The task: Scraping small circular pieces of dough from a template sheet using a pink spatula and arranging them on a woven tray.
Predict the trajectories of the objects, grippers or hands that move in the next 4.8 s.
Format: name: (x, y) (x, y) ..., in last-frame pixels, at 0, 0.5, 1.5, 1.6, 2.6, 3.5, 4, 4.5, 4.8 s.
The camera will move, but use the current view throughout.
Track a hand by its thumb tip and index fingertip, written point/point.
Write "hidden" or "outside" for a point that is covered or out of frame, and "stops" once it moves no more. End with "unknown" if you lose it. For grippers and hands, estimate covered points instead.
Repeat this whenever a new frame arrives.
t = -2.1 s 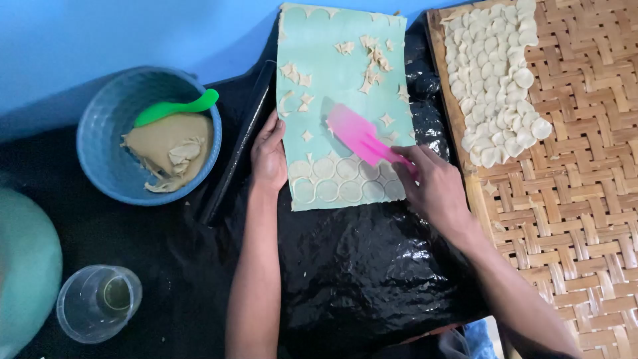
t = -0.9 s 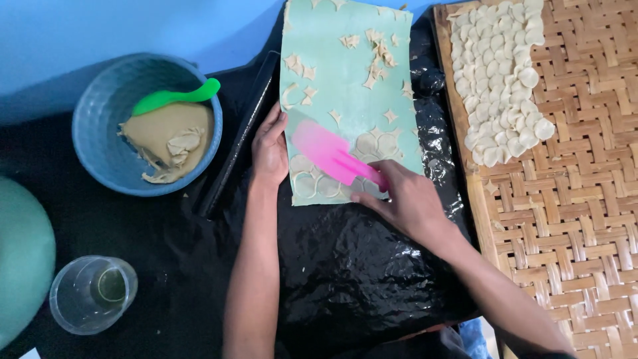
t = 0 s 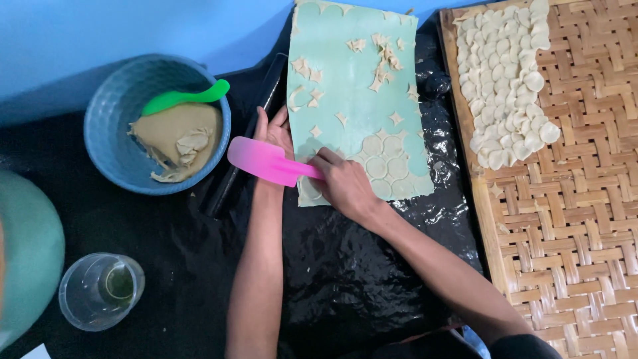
pink spatula: (274, 165) (284, 165) (354, 92) (351, 100) (402, 74) (336, 96) (341, 96) (536, 59) (544, 47)
small round dough piece: hidden hidden (352, 122) (355, 128) (386, 113) (328, 134) (344, 133) (524, 101) (544, 78)
left hand: (255, 108)/(299, 97) (294, 118)/(303, 98) (293, 118)/(304, 100) (293, 118)/(304, 99) (292, 118)/(302, 99) (322, 133)/(322, 130) (318, 128)/(320, 127) (327, 137)/(326, 131) (321, 136)/(325, 130)
right hand: (317, 180)/(312, 164) (323, 183)/(322, 170) (362, 123)/(363, 120) (365, 131)/(365, 125) (393, 113)/(395, 111) (333, 135)/(335, 131) (348, 134)/(350, 129) (523, 106)/(530, 101) (544, 84)/(546, 79)

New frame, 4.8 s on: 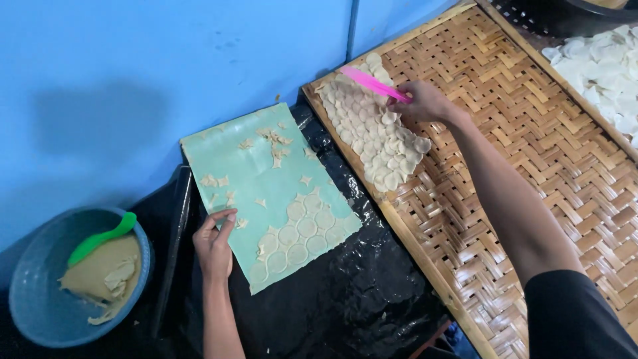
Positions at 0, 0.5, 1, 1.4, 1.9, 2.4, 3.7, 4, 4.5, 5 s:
pink spatula: (377, 86) (379, 58) (385, 66) (376, 125) (309, 231) (281, 260) (271, 264) (274, 265) (273, 265) (361, 141)
small round dough piece: (390, 106) (385, 92) hidden hidden hidden hidden hidden hidden hidden hidden
small round dough piece: (258, 273) (258, 273) (258, 273) (258, 273) (258, 273) (258, 273) (247, 273) (249, 271) (242, 274) (330, 128)
left hand: (233, 217)/(235, 211) (232, 219)/(233, 215) (219, 226)/(191, 199) (209, 221)/(202, 197) (200, 224)/(194, 198) (197, 223)/(191, 197) (197, 220)/(193, 197) (197, 220)/(193, 196) (197, 220)/(193, 198) (206, 221)/(203, 198)
right hand: (391, 110)/(392, 106) (389, 86)/(395, 82) (397, 89)/(399, 88) (402, 144)/(403, 140) (342, 243)/(332, 223) (312, 264)/(303, 244) (297, 264)/(286, 252) (301, 262)/(291, 252) (307, 262)/(295, 252) (386, 162)/(381, 153)

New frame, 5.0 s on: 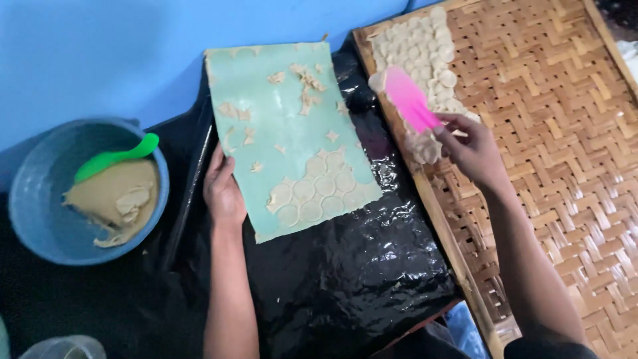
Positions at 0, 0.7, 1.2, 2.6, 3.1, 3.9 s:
pink spatula: (412, 103) (471, 85) (480, 79) (403, 185) (409, 186) (404, 197)
small round dough piece: (378, 82) (447, 79) (449, 76) hidden hidden hidden
right hand: (435, 131)/(430, 121) (484, 106)/(484, 100) (491, 110)/(498, 92) (435, 199)/(426, 186) (440, 199)/(434, 185) (433, 205)/(428, 195)

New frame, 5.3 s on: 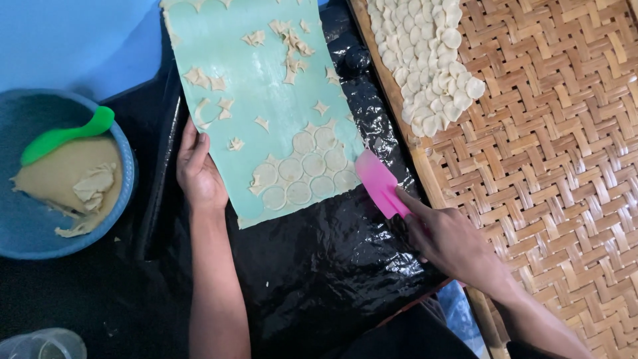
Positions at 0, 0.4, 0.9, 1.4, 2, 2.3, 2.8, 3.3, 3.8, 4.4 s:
pink spatula: (384, 188) (383, 190) (386, 180) (382, 190) (404, 173) (398, 178) (404, 180) (396, 184) (402, 182) (394, 190)
small round dough piece: (345, 181) (345, 181) (345, 181) (345, 181) (345, 181) (345, 181) (345, 181) (360, 173) stops
right hand: (404, 216)/(394, 182) (401, 216)/(393, 181) (409, 208)/(397, 172) (403, 215)/(391, 183) (426, 201)/(417, 170) (428, 206)/(419, 183) (435, 204)/(423, 178) (434, 198)/(422, 185) (434, 197)/(425, 179) (428, 208)/(415, 196)

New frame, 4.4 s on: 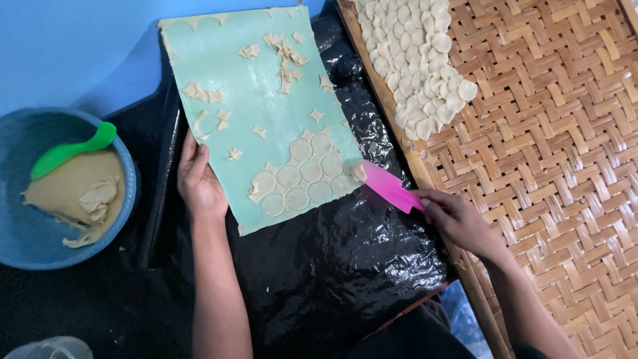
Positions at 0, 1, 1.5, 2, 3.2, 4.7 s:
pink spatula: (393, 190) (472, 69) (490, 63) (342, 148) (334, 146) (370, 100)
small round dough piece: (359, 173) (450, 45) (447, 46) hidden hidden hidden
small round dough piece: (300, 150) (300, 150) (300, 150) (300, 150) (300, 150) (333, 80)
right hand: (426, 207)/(413, 196) (492, 91)/(493, 81) (508, 98)/(506, 84) (369, 171)/(366, 153) (364, 154)/(360, 141) (398, 128)/(392, 121)

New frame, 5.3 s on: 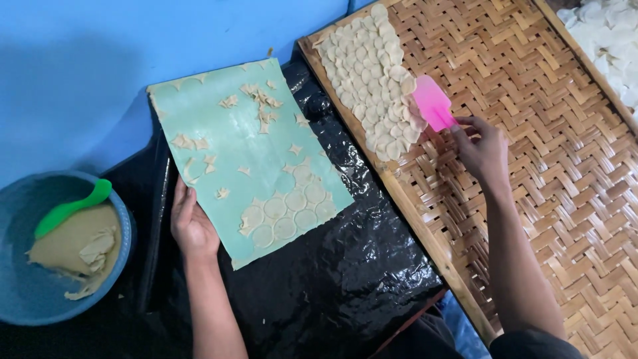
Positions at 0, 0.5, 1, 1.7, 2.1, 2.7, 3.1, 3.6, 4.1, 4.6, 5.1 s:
pink spatula: (436, 106) (444, 101) (352, 169) (325, 155) (337, 166) (336, 156) (347, 166) (340, 165) (335, 169) (341, 165) (331, 176)
left hand: (192, 188)/(189, 162) (190, 188)/(188, 161) (189, 187)/(186, 161) (196, 186)/(192, 163) (194, 188)/(191, 165) (195, 188)/(191, 166) (194, 188)/(191, 165) (194, 188)/(190, 164) (194, 188)/(191, 165) (195, 189)/(181, 163) (198, 189)/(172, 164)
right hand: (455, 128)/(457, 120) (462, 126)/(463, 115) (384, 187)/(380, 171) (351, 167)/(346, 157) (367, 177)/(364, 164) (365, 164)/(360, 155) (373, 174)/(373, 163) (364, 165)/(367, 156) (360, 169)/(365, 169) (363, 166)/(369, 159) (354, 176)/(363, 181)

